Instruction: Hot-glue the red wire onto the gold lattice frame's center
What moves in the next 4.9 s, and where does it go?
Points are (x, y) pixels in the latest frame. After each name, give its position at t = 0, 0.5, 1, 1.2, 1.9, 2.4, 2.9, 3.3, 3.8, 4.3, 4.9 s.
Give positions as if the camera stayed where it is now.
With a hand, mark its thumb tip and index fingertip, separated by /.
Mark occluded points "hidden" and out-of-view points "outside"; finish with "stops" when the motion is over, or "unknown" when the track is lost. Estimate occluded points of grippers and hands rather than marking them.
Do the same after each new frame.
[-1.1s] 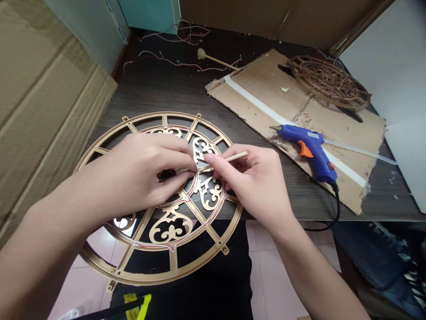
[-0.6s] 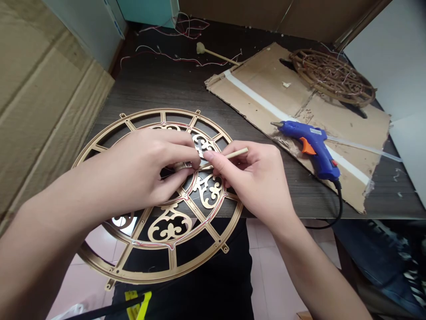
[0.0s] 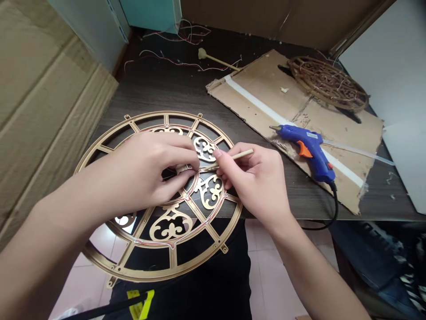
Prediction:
thin wooden stick: (230, 159) (224, 163) (228, 164) (233, 161) (214, 155) (214, 156) (220, 157) (224, 157) (221, 159) (220, 161) (224, 160)
left hand: (197, 169)/(196, 177) (191, 169)/(195, 178) (191, 170)/(197, 177) (192, 170)/(193, 178) (193, 168)/(186, 179) (192, 166)/(188, 178) (194, 171)/(198, 175) (191, 171)/(193, 179) (191, 173)/(195, 182) stops
right hand: (211, 152)/(218, 172) (204, 159)/(213, 177) (212, 157)/(220, 177) (211, 154)/(218, 174) (195, 151)/(213, 170) (200, 151)/(215, 169) (202, 153)/(212, 175) (208, 152)/(218, 171) (204, 155)/(213, 176) (202, 157)/(211, 176) (204, 154)/(215, 175)

